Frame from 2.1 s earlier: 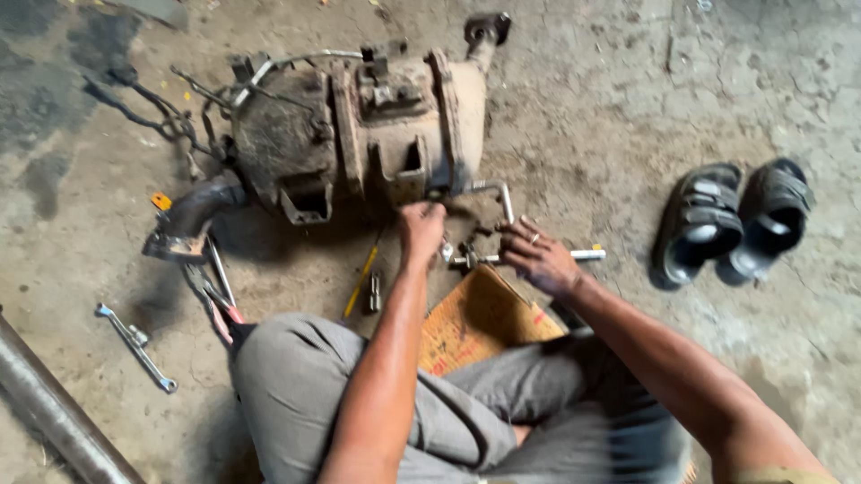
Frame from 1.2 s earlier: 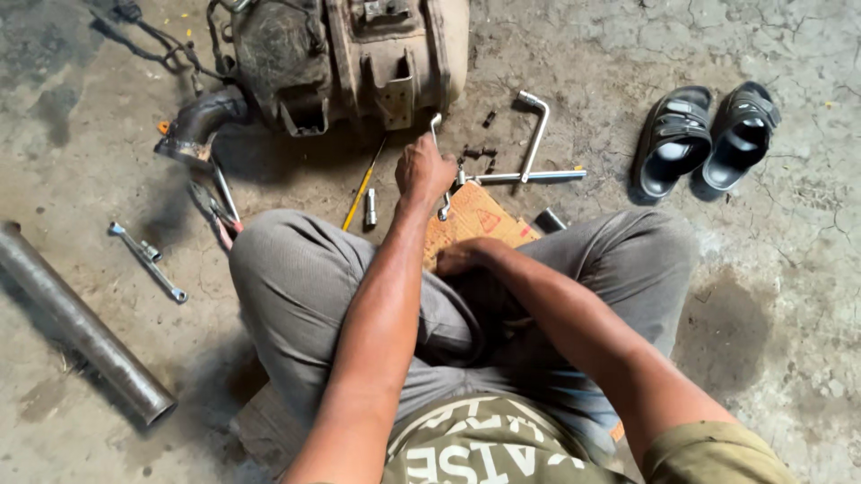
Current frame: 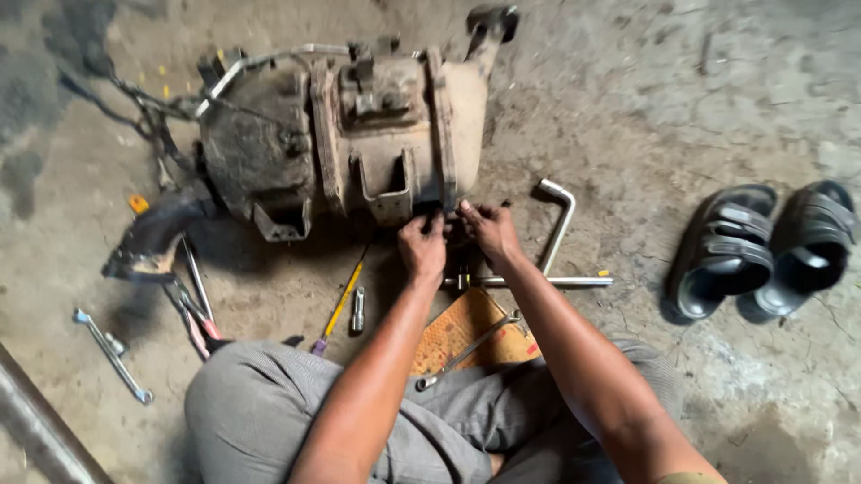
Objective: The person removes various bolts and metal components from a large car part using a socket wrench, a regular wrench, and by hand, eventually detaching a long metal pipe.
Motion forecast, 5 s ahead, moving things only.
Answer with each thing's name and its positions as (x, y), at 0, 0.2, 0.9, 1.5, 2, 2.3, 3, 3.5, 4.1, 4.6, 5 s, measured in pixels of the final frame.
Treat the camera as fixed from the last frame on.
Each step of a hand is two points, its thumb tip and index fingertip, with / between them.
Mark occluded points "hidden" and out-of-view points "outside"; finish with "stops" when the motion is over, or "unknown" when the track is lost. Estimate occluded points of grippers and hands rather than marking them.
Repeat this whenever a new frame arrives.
dark flange bolt with nut: (449, 219) (446, 220) (445, 219) (442, 218) (441, 216) (443, 218) (431, 235) (461, 272) (460, 270) (467, 273) (471, 271)
left hand: (439, 213)/(442, 220) (436, 212)/(443, 219) (433, 211)/(437, 221) (433, 213)/(437, 225) (432, 209)/(438, 221) (432, 210)/(435, 215) (440, 225)/(447, 228) (457, 273)/(457, 271) (456, 267)/(454, 266) (462, 275)/(459, 268) (469, 281)/(466, 275)
right hand: (463, 204)/(458, 215) (459, 205)/(455, 216) (460, 203)/(455, 206) (453, 205)/(452, 216) (459, 206)/(462, 201) (453, 211)/(456, 202) (492, 235)/(492, 219) (480, 285)/(482, 266) (476, 285)/(478, 265) (488, 276)/(485, 261) (491, 263)/(479, 280)

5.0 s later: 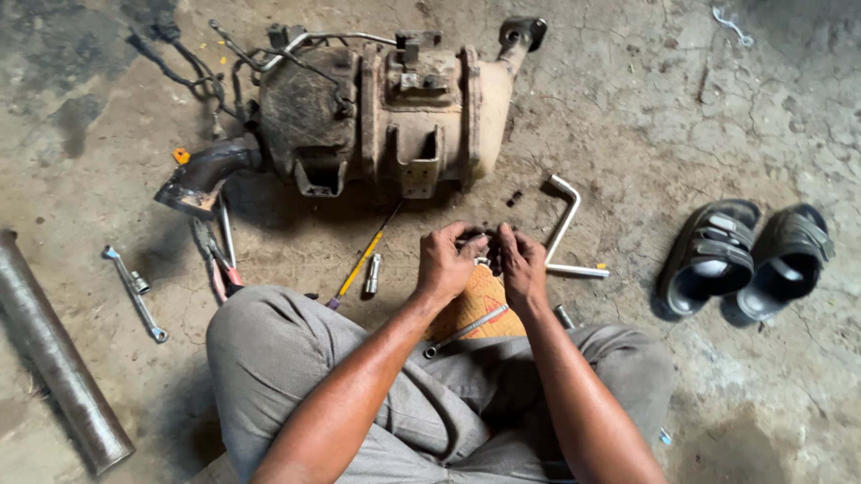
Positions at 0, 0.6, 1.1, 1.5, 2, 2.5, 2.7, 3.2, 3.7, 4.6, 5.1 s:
dark flange bolt with nut: (486, 234) (488, 234) (488, 233) (485, 235) (422, 188) hidden hidden hidden hidden hidden hidden
bunch of dark nuts and bolts: (497, 223) (497, 223) (497, 223) (497, 223) (497, 223) (497, 223) (507, 219) (534, 184) (541, 188) (520, 201) (603, 181)
left hand: (484, 239)/(481, 235) (484, 239)/(483, 236) (486, 239)/(484, 235) (484, 242)/(483, 236) (425, 186)/(426, 175) (473, 229)/(465, 215) (481, 249)/(472, 223) (494, 230)/(497, 215) (496, 247)/(507, 224) (501, 190)/(499, 182) (395, 241)/(388, 213)
right hand: (504, 230)/(491, 246) (504, 227)/(491, 253) (504, 228)/(497, 259) (501, 232)/(493, 249) (581, 202)/(562, 210) (522, 222)/(520, 214) (506, 230)/(511, 219) (525, 185)/(529, 177) (537, 175)/(533, 180) (548, 162)/(506, 181) (597, 181)/(599, 171)

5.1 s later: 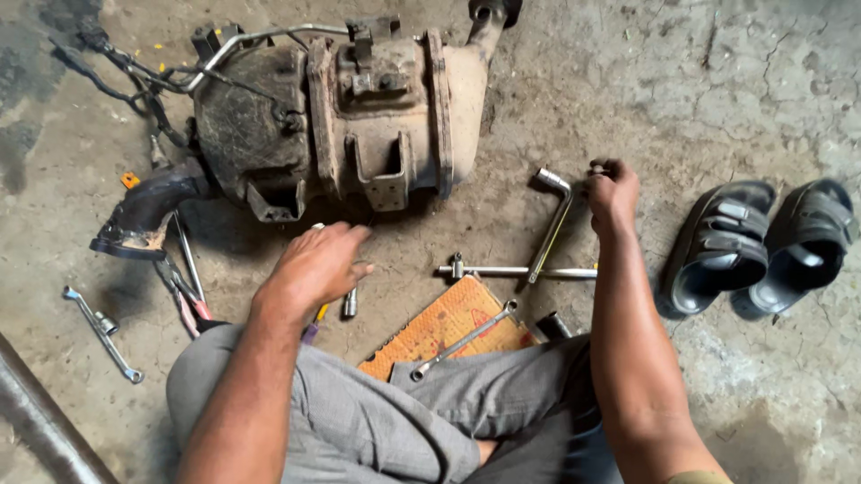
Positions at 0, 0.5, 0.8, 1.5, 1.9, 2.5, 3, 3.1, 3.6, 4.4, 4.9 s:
double-ended ring spanner: (464, 340) (464, 340) (464, 340) (462, 328) (496, 311) (552, 282) (539, 279) stops
left hand: (367, 269)/(358, 236) (376, 260)/(371, 223) (375, 254)/(372, 216) (318, 152)/(308, 135) (173, 194)/(161, 175) outside (93, 242)/(71, 231) (87, 243)/(66, 229) (23, 202)/(10, 198) (91, 213)/(116, 214) (121, 236)/(109, 224)
right hand: (591, 174)/(593, 162) (626, 186)/(633, 156) (675, 199)/(673, 183) (478, 322)/(465, 305) (482, 302)/(484, 290) (568, 260)/(579, 248) (503, 225)/(512, 222) (500, 221)/(509, 217) (495, 206)/(501, 203) (480, 208)/(486, 212) (486, 207)/(492, 210)

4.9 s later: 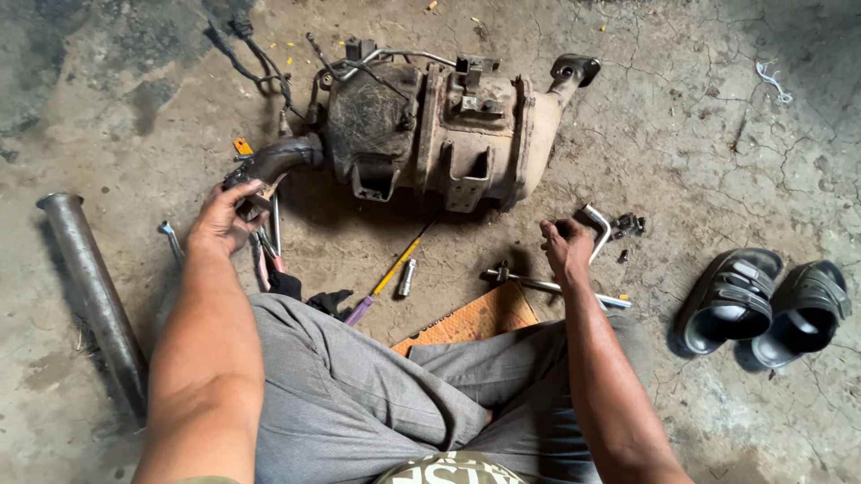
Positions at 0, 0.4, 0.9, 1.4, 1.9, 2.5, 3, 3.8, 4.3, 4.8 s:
large rusty exhaust converter assembly: (436, 137) (438, 140) (449, 143) (439, 149) (420, 154) (434, 162) (437, 187) (435, 199) (426, 194) (425, 174)
left hand: (255, 186)/(243, 177) (262, 200)/(251, 192) (283, 211)/(280, 216) (268, 196)/(250, 195) (336, 86)/(326, 105) (330, 134)/(324, 128) (340, 310)/(310, 239) (381, 98)/(356, 90) (356, 115)/(341, 110) (345, 142)/(331, 146)
right hand: (545, 222)/(548, 227) (545, 225)/(548, 231) (548, 219)/(549, 222) (568, 203)/(565, 205) (560, 53)/(563, 75) (589, 45)/(574, 56) (659, 152)/(648, 129) (660, 165)/(657, 132) (662, 169)/(666, 126) (653, 148)/(654, 93)

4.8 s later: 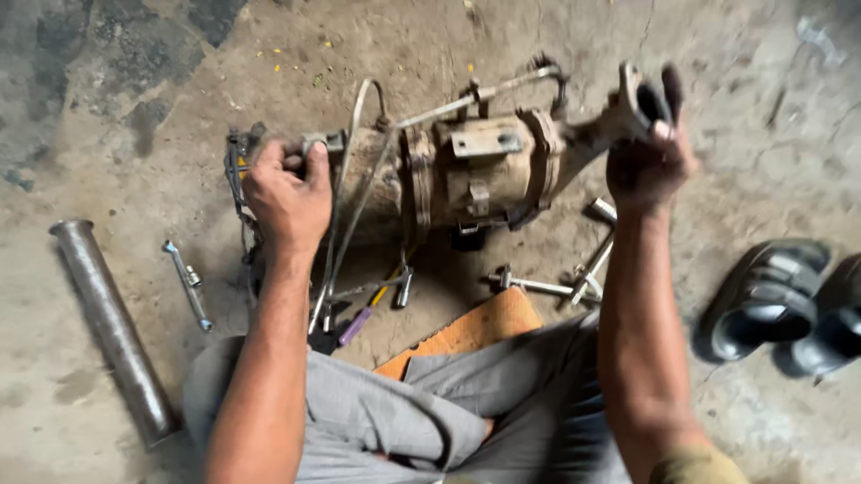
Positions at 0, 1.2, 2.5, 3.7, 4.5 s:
large rusty exhaust converter assembly: (425, 180) (387, 202) (443, 185) (446, 195) (435, 182)
left hand: (321, 150)/(308, 156) (302, 142)/(287, 154) (336, 144)/(325, 150) (356, 173)/(340, 175) (362, 138)/(336, 136)
right hand: (664, 135)/(664, 73) (594, 255)/(593, 246) (575, 249)/(577, 237) (663, 187)/(709, 165) (644, 153)/(676, 146)

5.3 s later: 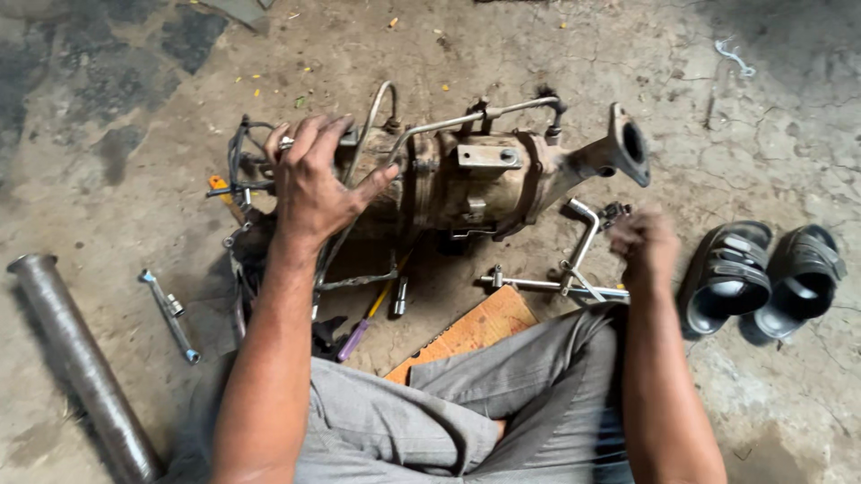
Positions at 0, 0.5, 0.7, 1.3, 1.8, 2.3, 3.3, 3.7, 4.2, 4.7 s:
large rusty exhaust converter assembly: (426, 186) (431, 186) (430, 185) (407, 186) (421, 182) (426, 189) (405, 201) stops
double-ended ring spanner: (587, 286) (587, 286) (587, 286) (587, 286) (587, 286) (602, 276) (507, 125) (573, 54) (523, 155) (503, 161)
left hand: (396, 173)/(347, 123) (379, 166)/(348, 126) (384, 173)/(348, 131) (381, 181)/(335, 124) (391, 182)/(343, 127) stops
right hand: (645, 212)/(630, 211) (580, 229)/(585, 227) (579, 230)/(585, 227) (480, 106)/(501, 116) (628, 190)/(630, 189) (599, 287)/(604, 281) (498, 135)/(493, 115) (602, 51)/(589, 47) (549, 162)/(539, 160) (515, 180)/(508, 167)

